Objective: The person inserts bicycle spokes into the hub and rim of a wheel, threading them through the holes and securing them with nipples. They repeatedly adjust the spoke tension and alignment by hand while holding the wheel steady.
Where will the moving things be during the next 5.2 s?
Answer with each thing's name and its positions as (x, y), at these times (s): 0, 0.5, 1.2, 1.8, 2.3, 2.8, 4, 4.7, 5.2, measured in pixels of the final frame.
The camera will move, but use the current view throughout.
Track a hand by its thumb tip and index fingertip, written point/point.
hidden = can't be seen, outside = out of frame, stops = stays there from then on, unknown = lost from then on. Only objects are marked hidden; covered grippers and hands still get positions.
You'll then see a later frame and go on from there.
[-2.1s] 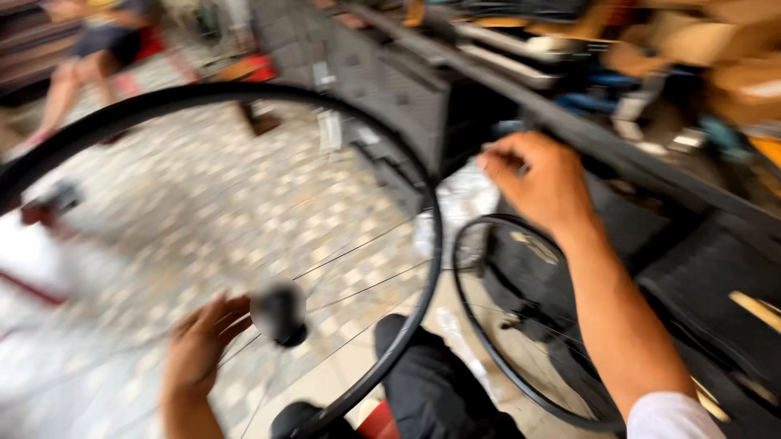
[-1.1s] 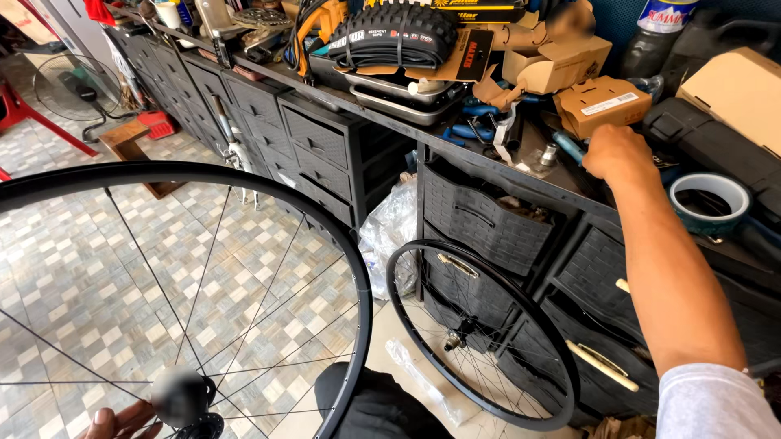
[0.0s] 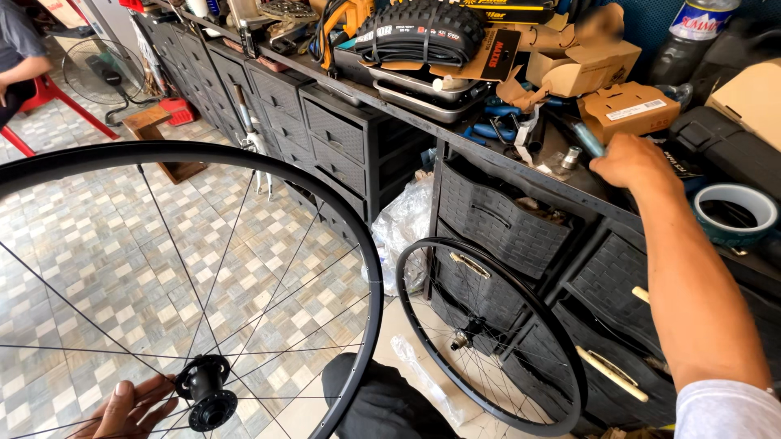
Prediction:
black bicycle wheel, partly laced: (185, 360) (185, 363) (186, 353) (175, 364) (190, 335) (188, 343) (184, 345) (169, 356) (184, 347)
blue-handled tool: (592, 144) (597, 151) (598, 129) (518, 155) hidden hidden hidden hidden hidden
thin black spoke: hidden hidden hidden hidden hidden (382, 286) outside (194, 432) hidden
left hand: (122, 382)/(154, 382) (122, 383)/(151, 383) (124, 364)/(165, 366) (123, 382)/(154, 380) (132, 343)/(167, 345) (154, 335)/(167, 337) (145, 350)/(155, 348) (142, 355)/(158, 350) (148, 355)/(161, 361)
right hand: (596, 168)/(609, 156) (598, 167)/(626, 162) (603, 125)/(611, 137) (565, 108)/(561, 111) (465, 190)/(461, 197) (345, 286)/(342, 282) (214, 436)/(187, 421) (173, 419)/(183, 379) outside/(220, 432)

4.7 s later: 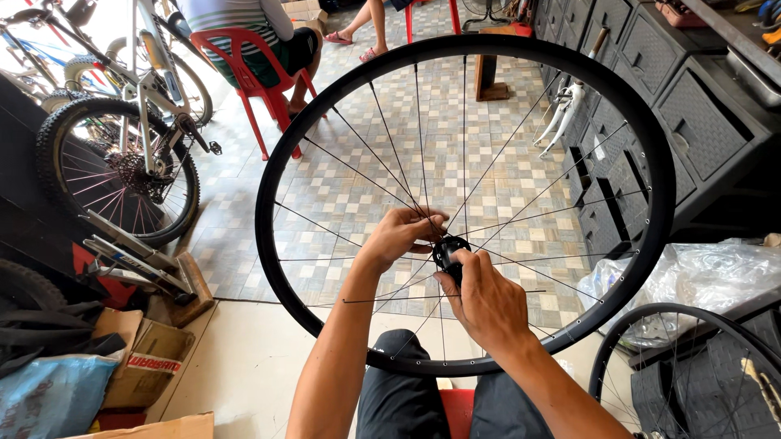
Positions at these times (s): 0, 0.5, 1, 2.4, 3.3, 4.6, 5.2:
thin black spoke: (442, 296) hidden hidden (424, 291) (415, 161) hidden hidden
left hand: (439, 218)/(443, 222) (439, 220)/(436, 230) (438, 216)/(436, 227) (351, 178)/(328, 164) (411, 174)/(420, 138) (469, 259)/(463, 244) (444, 265)/(439, 245)
right hand: (436, 276)/(459, 256) (445, 344)/(461, 313) (480, 345)/(475, 326) (448, 294)/(468, 270) (474, 244)/(485, 236) (642, 182)/(652, 165) (655, 265)/(646, 268)

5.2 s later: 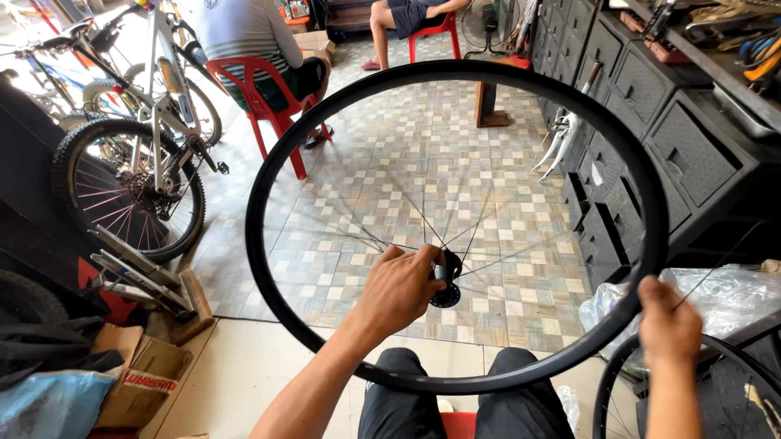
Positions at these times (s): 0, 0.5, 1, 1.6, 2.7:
black bicycle wheel, partly laced: (450, 248) (468, 260) stops
thin black spoke: (698, 284) (611, 256) (534, 232) (483, 223) (471, 224)
left hand: (441, 283)/(435, 263) (443, 299)/(439, 276) stops
right hand: (645, 283)/(637, 286) (662, 279)/(655, 270) (560, 246)/(553, 232) (485, 210)/(482, 214) (471, 232)/(467, 236)

